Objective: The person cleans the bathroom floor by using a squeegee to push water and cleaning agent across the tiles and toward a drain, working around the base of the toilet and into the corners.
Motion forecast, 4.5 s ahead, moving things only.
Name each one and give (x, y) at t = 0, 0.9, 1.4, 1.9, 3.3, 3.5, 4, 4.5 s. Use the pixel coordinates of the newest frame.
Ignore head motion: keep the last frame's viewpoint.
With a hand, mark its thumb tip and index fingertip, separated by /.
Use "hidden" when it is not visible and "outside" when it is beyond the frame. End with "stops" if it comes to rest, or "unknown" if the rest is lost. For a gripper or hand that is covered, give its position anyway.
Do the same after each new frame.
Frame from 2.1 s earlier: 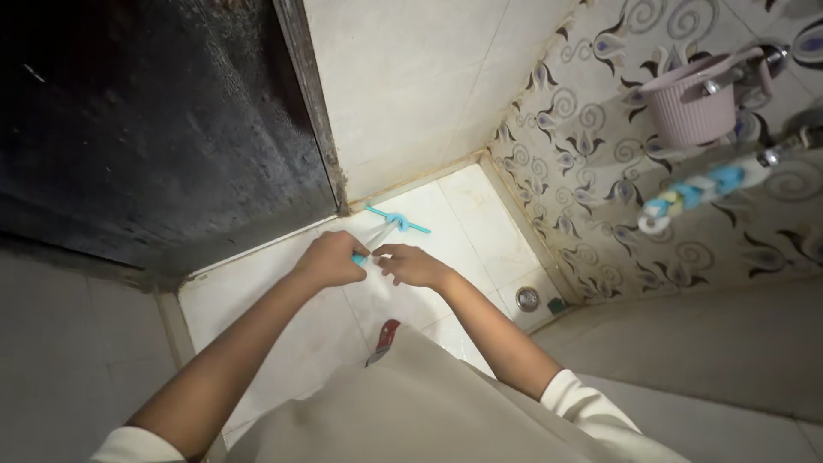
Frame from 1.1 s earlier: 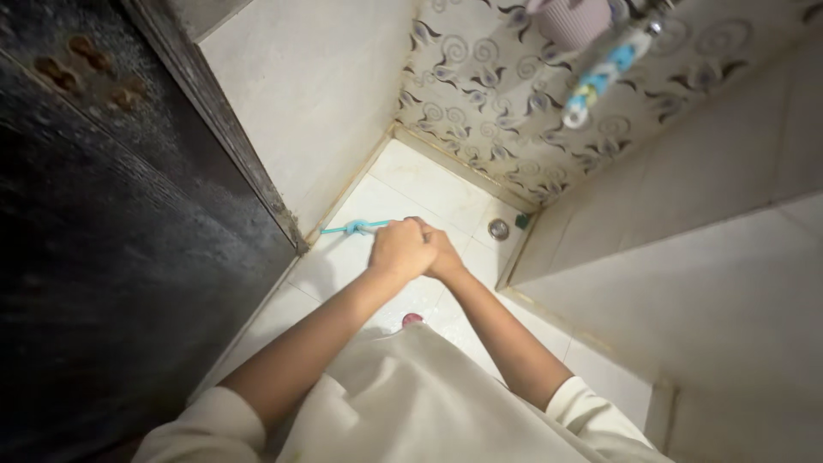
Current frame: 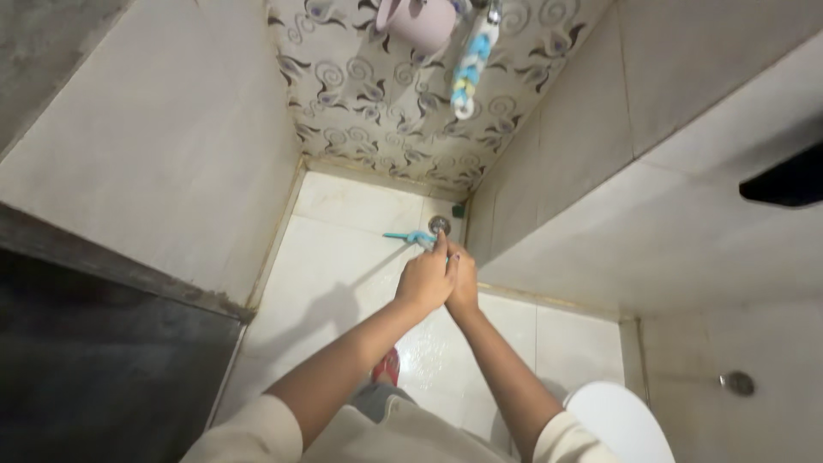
turquoise floor squeegee with long handle: (426, 242) (451, 267) (440, 256) (442, 245) (442, 248) (440, 272) (445, 262) (455, 243)
left hand: (458, 258)/(438, 231) (486, 354)/(515, 308) (466, 360)/(494, 324) (461, 353)/(486, 304) (457, 355)/(456, 315) (466, 378)/(471, 345) (454, 374)/(453, 327) (458, 357)/(458, 298)
right hand: (439, 250)/(440, 245) (479, 330)/(482, 319) (458, 332)/(461, 317) (446, 314)/(448, 315) (453, 317)/(444, 327) (460, 327)/(450, 340) (448, 320)/(451, 339) (458, 298)/(458, 319)

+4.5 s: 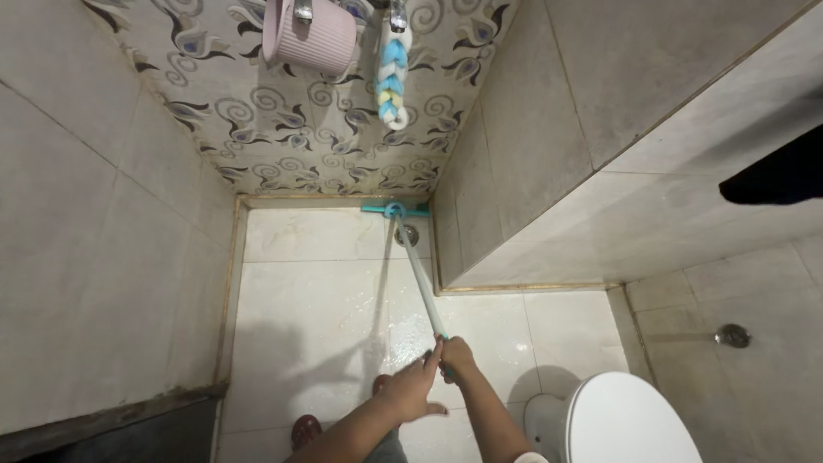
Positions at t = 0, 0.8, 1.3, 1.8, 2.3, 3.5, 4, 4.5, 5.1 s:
turquoise floor squeegee with long handle: (419, 273) (421, 263) (437, 248) (430, 293) (429, 303) (418, 308) (418, 311) (427, 321) (409, 308)
small green scrub pad: (423, 207) hidden hidden (402, 240) (403, 242) hidden hidden hidden hidden
left hand: (447, 421)/(433, 346) (450, 375)/(442, 313) (449, 369)/(446, 321) (449, 374)/(450, 339) (437, 386)/(441, 351) (429, 404)/(436, 373) (427, 402)/(432, 370) (428, 401)/(436, 370) (464, 418)/(460, 335)
right hand: (436, 333)/(440, 357) (441, 298)/(447, 311) (472, 285)/(482, 292) (463, 337)/(479, 359) (462, 365)/(476, 391) (440, 370)/(445, 400) (441, 386)/(442, 419) (466, 394)/(478, 426) (444, 332)/(429, 344)

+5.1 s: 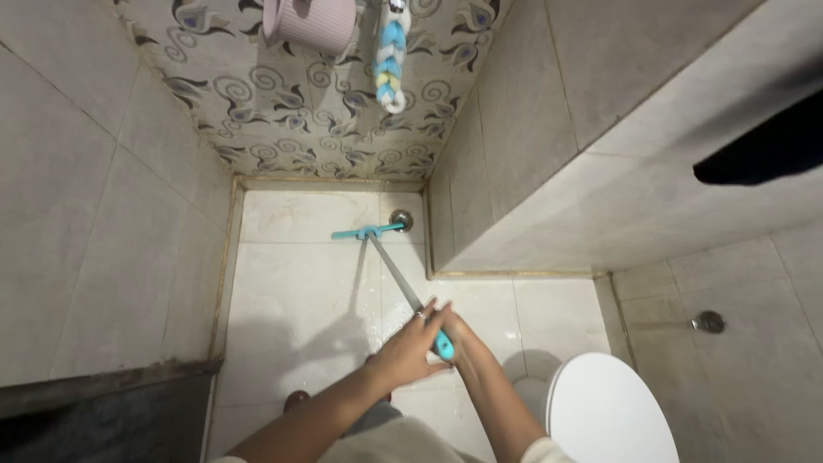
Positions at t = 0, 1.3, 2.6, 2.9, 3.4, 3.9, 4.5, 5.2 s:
turquoise floor squeegee with long handle: (403, 283) (332, 244) (370, 181) (457, 109) (363, 166) (363, 166) (391, 211) (424, 269)
small green scrub pad: hidden hidden hidden hidden hidden hidden (399, 214) (427, 272)
left hand: (450, 380)/(450, 305) (319, 265)/(325, 265) (468, 89)/(443, 100) (476, 101)/(449, 106) (457, 139)/(449, 143) (463, 149)/(455, 153) (468, 168)/(459, 174) (524, 254)/(516, 257)
right hand: (436, 306)/(421, 317) (348, 284)/(360, 265) (410, 149)/(412, 141) (416, 145)/(422, 125) (411, 179)/(417, 159) (415, 178)/(424, 161) (424, 188)/(433, 173) (466, 257)/(480, 250)

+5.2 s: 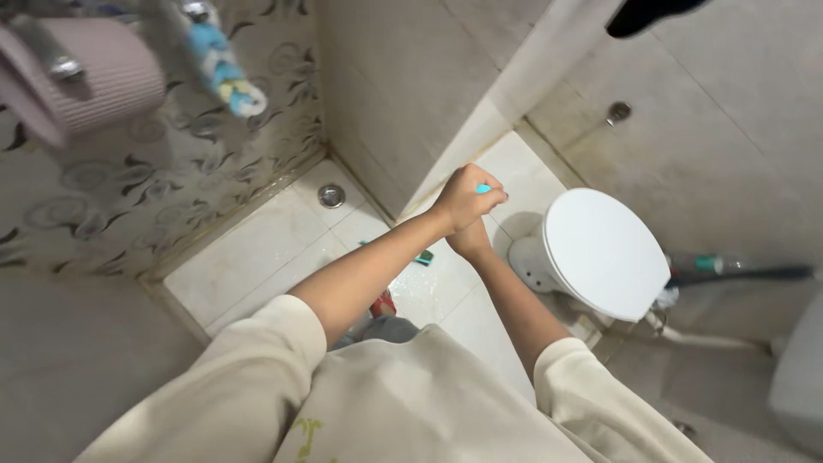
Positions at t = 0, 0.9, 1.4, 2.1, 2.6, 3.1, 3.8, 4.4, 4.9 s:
turquoise floor squeegee with long handle: (419, 258) (496, 232) (528, 232) (503, 233) (540, 229) (529, 233) (629, 212) (623, 219) (527, 277)
small green scrub pad: (424, 258) (463, 243) (484, 234) (484, 240) (484, 243) hidden hidden hidden (470, 245)
left hand: (506, 199)/(498, 203) (661, 159)/(636, 176) (659, 169)/(634, 185) (659, 155)/(636, 174) (668, 194)/(644, 203) (661, 211)/(636, 216) (676, 218)/(684, 193) (669, 226)/(674, 192) (628, 348)/(629, 270)
right hand: (439, 216)/(444, 201) (540, 203)/(538, 189) (541, 212)/(539, 197) (541, 205)/(543, 188) (562, 227)/(549, 206) (551, 239)/(546, 219) (610, 195)/(593, 199) (610, 197)/(591, 204) (608, 340)/(587, 316)

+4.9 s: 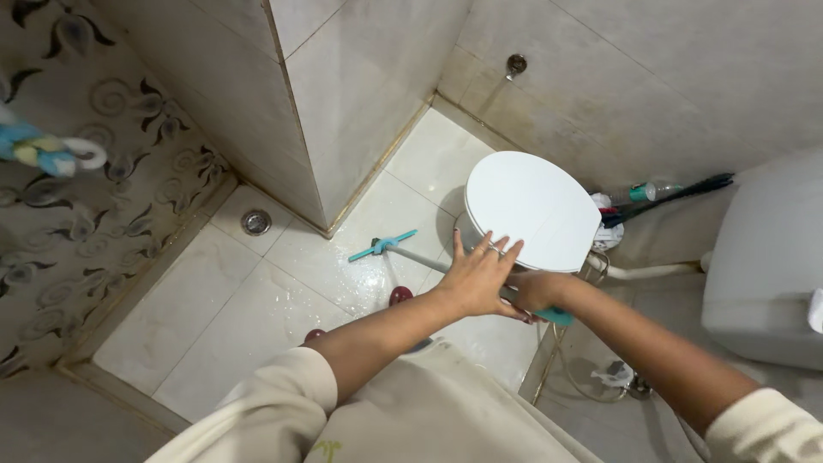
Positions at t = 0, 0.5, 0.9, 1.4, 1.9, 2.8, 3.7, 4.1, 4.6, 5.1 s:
turquoise floor squeegee with long handle: (435, 265) (440, 266) (458, 288) (467, 245) (457, 214) (501, 154) (497, 166) (512, 136) (496, 165) (467, 197)
small green scrub pad: (375, 242) (375, 242) hidden hidden hidden (453, 131) hidden hidden hidden hidden
left hand: (528, 319)/(516, 236) (519, 314)/(510, 279) (514, 317)/(509, 299) (524, 293)/(501, 256) (491, 221)/(500, 219) (532, 172)/(541, 175) (539, 161)/(543, 167) (551, 142)/(558, 148) (533, 172)/(539, 182) (496, 206)/(501, 210)
right hand: (521, 310)/(503, 288) (517, 295)/(517, 285) (524, 312)/(525, 310) (534, 254)/(527, 246) (537, 222)/(515, 220) (580, 178)/(559, 173) (597, 160)/(565, 155) (601, 141)/(578, 136) (591, 185)/(559, 173) (550, 217)/(535, 211)

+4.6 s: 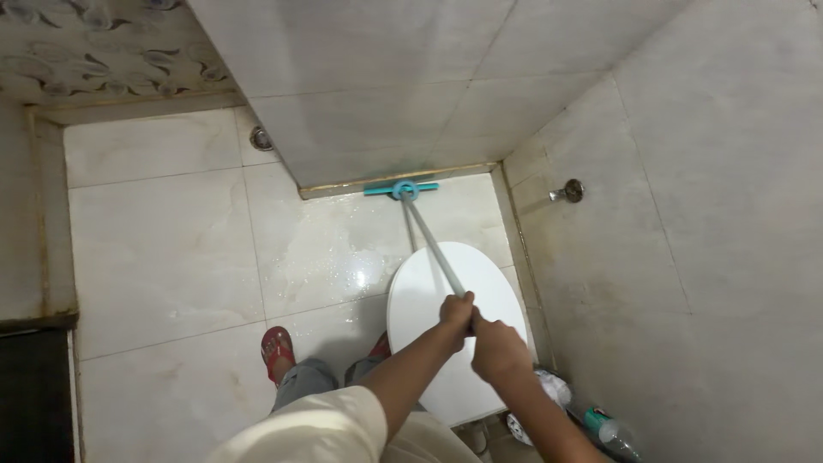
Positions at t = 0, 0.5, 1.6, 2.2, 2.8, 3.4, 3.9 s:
turquoise floor squeegee with long handle: (435, 250) (379, 251) (439, 261) (473, 252) (485, 252) (508, 256) (494, 255)
small green scrub pad: hidden hidden (364, 217) (411, 205) (414, 203) (439, 202) (439, 193)
left hand: (472, 292)/(473, 306) (412, 288)/(415, 297) (491, 324)/(492, 280) (509, 320)/(508, 279) (515, 329)/(515, 289) (522, 328)/(524, 295) (513, 326)/(513, 295)
right hand: (488, 351)/(476, 311) (411, 340)/(410, 321) (506, 326)/(501, 325) (526, 321)/(521, 311) (546, 324)/(527, 288) (575, 322)/(558, 302) (549, 321)/(535, 296)

